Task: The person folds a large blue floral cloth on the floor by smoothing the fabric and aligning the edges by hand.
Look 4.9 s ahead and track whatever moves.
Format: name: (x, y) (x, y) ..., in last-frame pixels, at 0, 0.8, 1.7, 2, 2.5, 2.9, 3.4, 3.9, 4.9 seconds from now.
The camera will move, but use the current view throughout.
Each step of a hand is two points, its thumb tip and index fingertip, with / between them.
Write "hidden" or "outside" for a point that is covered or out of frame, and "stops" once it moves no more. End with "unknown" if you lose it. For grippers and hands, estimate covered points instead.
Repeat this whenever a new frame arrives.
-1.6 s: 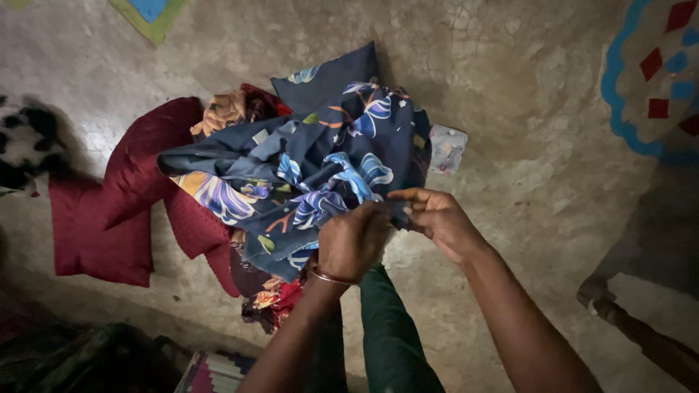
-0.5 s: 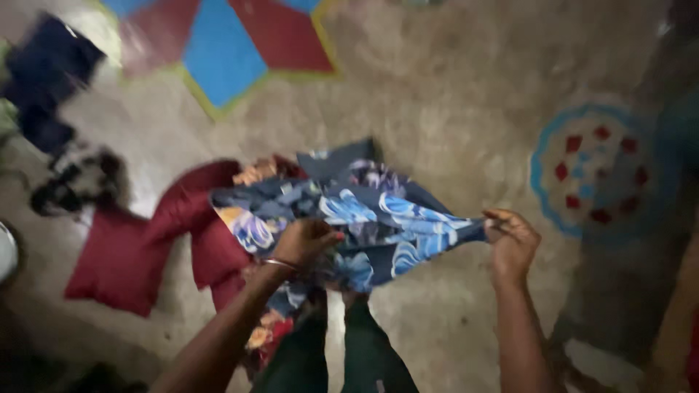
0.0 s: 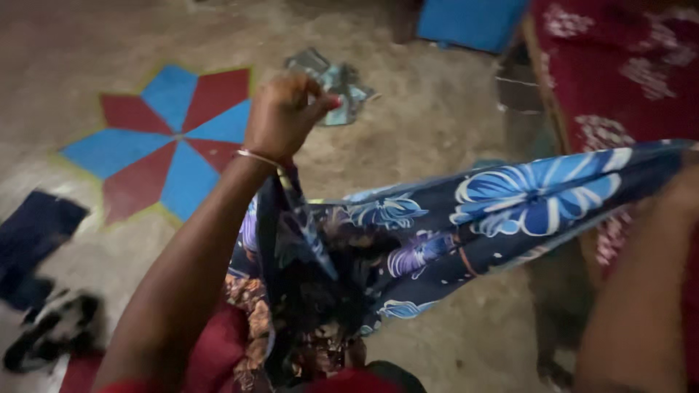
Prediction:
large blue floral cloth: (410, 240) (375, 251) (377, 254) (377, 251) (382, 254) (385, 254) (399, 245) (397, 243) (400, 251)
left hand: (333, 107)/(316, 106) (357, 269)/(345, 289) (396, 310)/(393, 308) (403, 316)/(410, 318) (420, 331)/(422, 334) (421, 343)/(427, 341) (402, 322)/(422, 302) (411, 331)/(429, 326) (383, 281)/(393, 284)

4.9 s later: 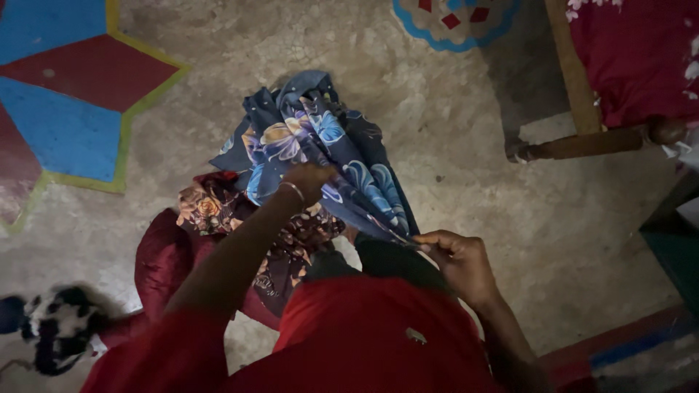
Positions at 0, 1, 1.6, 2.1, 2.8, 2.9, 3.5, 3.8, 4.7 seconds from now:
large blue floral cloth: (322, 153) (324, 163) (328, 157) (332, 153) (317, 157) (317, 154) (266, 164) (283, 175) (317, 174)
left hand: (322, 186)/(334, 182) (334, 235)/(337, 220) (341, 196)/(345, 181) (342, 194)/(353, 179) (333, 227)/(333, 213) (327, 215)/(326, 205) (256, 237)/(251, 237) (285, 255)/(278, 244) (286, 182)/(287, 179)
right hand: (423, 246)/(415, 237) (477, 213)/(475, 202) (488, 208)/(490, 194) (497, 197)/(500, 187) (507, 145)/(515, 136) (498, 131)/(505, 122) (394, 137)/(392, 127) (429, 148)/(429, 141) (460, 232)/(461, 226)

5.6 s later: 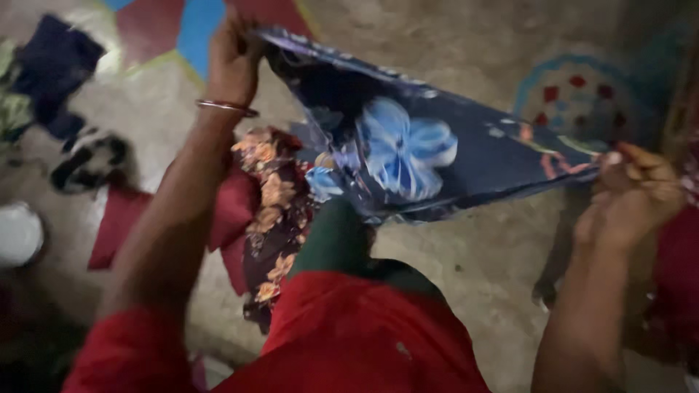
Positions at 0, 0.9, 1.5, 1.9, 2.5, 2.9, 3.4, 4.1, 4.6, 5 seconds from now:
large blue floral cloth: (399, 147) (309, 188) (345, 180) (366, 181) (334, 166) (323, 173) (330, 178) (342, 192) (332, 186) (343, 194)
left hand: (262, 43)/(262, 46) (363, 227)/(384, 201) (392, 217)/(396, 209) (372, 83)/(382, 46) (385, 194)/(403, 177) (415, 221)/(424, 204) (400, 209)/(407, 201) (329, 195)/(334, 192) (384, 194)/(385, 165) (372, 154)/(379, 147)
right hand: (614, 158)/(630, 153) (429, 263)/(423, 256) (483, 282)/(482, 274) (502, 265)/(503, 255) (463, 234)/(457, 225) (457, 232)/(454, 223) (458, 232)/(456, 225) (478, 234)/(479, 225) (475, 233)/(475, 225) (484, 232)/(487, 226)

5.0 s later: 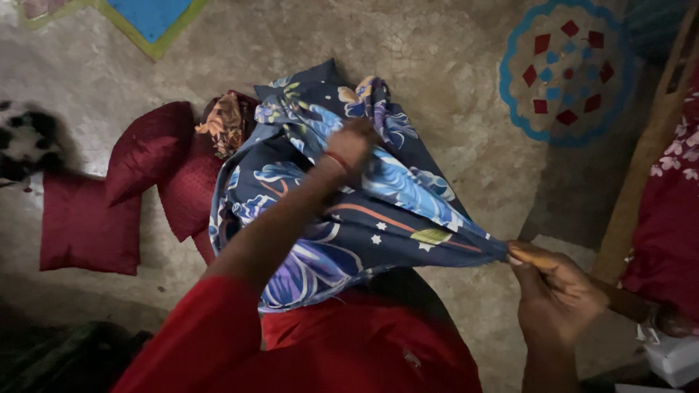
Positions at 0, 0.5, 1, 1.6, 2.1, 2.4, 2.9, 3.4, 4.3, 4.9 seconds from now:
large blue floral cloth: (344, 202) (347, 202) (353, 203) (351, 205) (354, 204) (358, 204) (336, 224) (293, 265) (312, 227) (286, 248)
left hand: (368, 149)/(375, 140) (339, 161)/(348, 131) (371, 140)/(374, 132) (339, 186)/(352, 184) (334, 185)/(338, 175) (322, 106)/(316, 100) (211, 101)/(198, 87) (165, 273)/(173, 260) (264, 291)/(259, 278) outside
right hand: (514, 253)/(517, 247) (528, 259)/(533, 249) (530, 259)/(534, 249) (524, 259)/(529, 250) (529, 261)/(533, 253) (530, 256)/(535, 247) (531, 256)/(540, 252) (541, 254)/(550, 249) (535, 255)/(544, 250) (648, 141)/(677, 133)

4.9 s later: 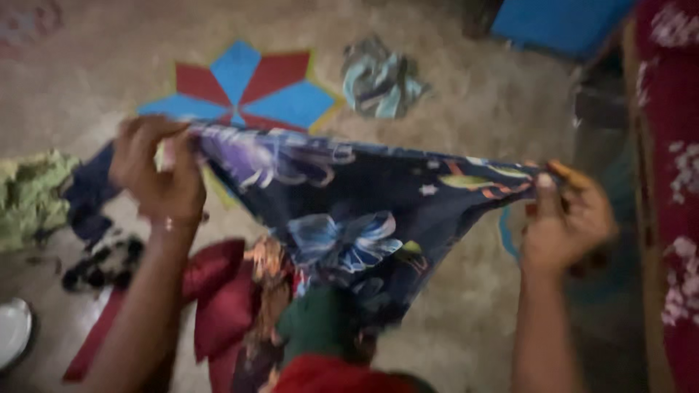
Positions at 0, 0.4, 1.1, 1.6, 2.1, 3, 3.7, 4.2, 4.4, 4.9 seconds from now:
large blue floral cloth: (355, 207) (349, 176) (339, 238) (349, 259) (408, 261) (426, 231) (448, 255) (440, 257) (449, 255) (402, 265)
left hand: (202, 136)/(197, 137) (188, 83)/(181, 84) (388, 275)/(388, 267) (421, 301)/(421, 287) (377, 260)/(376, 235) (282, 198)/(289, 193) (313, 275)/(325, 262) (293, 276)/(299, 260) (288, 247)/(284, 228) (367, 259)/(372, 232)
right hand: (536, 180)/(545, 173) (547, 107)/(557, 94) (410, 278)/(409, 241) (457, 296)/(455, 286) (505, 283)/(504, 278) (626, 232)/(624, 221) (619, 232)/(605, 213) (612, 228)/(602, 215) (612, 235)/(602, 223) (460, 261)/(447, 231)

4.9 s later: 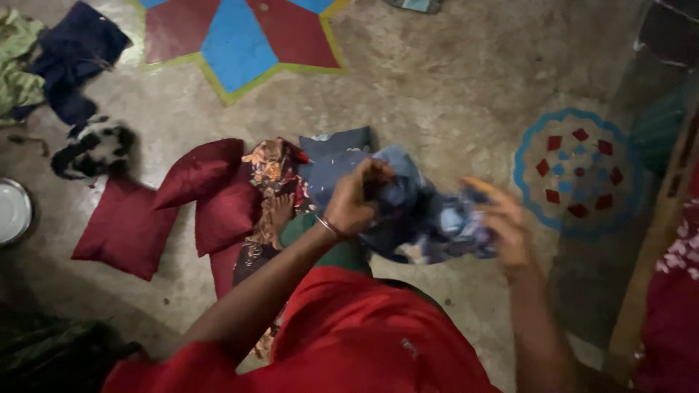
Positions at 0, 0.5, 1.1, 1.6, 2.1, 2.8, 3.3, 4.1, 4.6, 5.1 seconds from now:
large blue floral cloth: (415, 213) (398, 216) (408, 215) (398, 231) (387, 227) (394, 233) (392, 234) (417, 233) (420, 240) (421, 238)
left hand: (377, 201)/(386, 173) (372, 207)/(375, 204) (382, 190)/(380, 170) (373, 236)/(380, 221) (373, 200)/(381, 210) (380, 197)/(383, 204) (368, 194)/(371, 196) (384, 242)/(383, 232) (344, 216)/(344, 211) (359, 212)/(340, 175)
right hand: (482, 216)/(472, 181) (422, 206)/(426, 197) (429, 213)/(436, 211) (414, 211)/(415, 210) (403, 210)/(403, 221) (419, 219)/(414, 219) (416, 226)/(414, 227) (478, 211)/(452, 204) (499, 223)/(475, 209) (490, 222)/(463, 207)

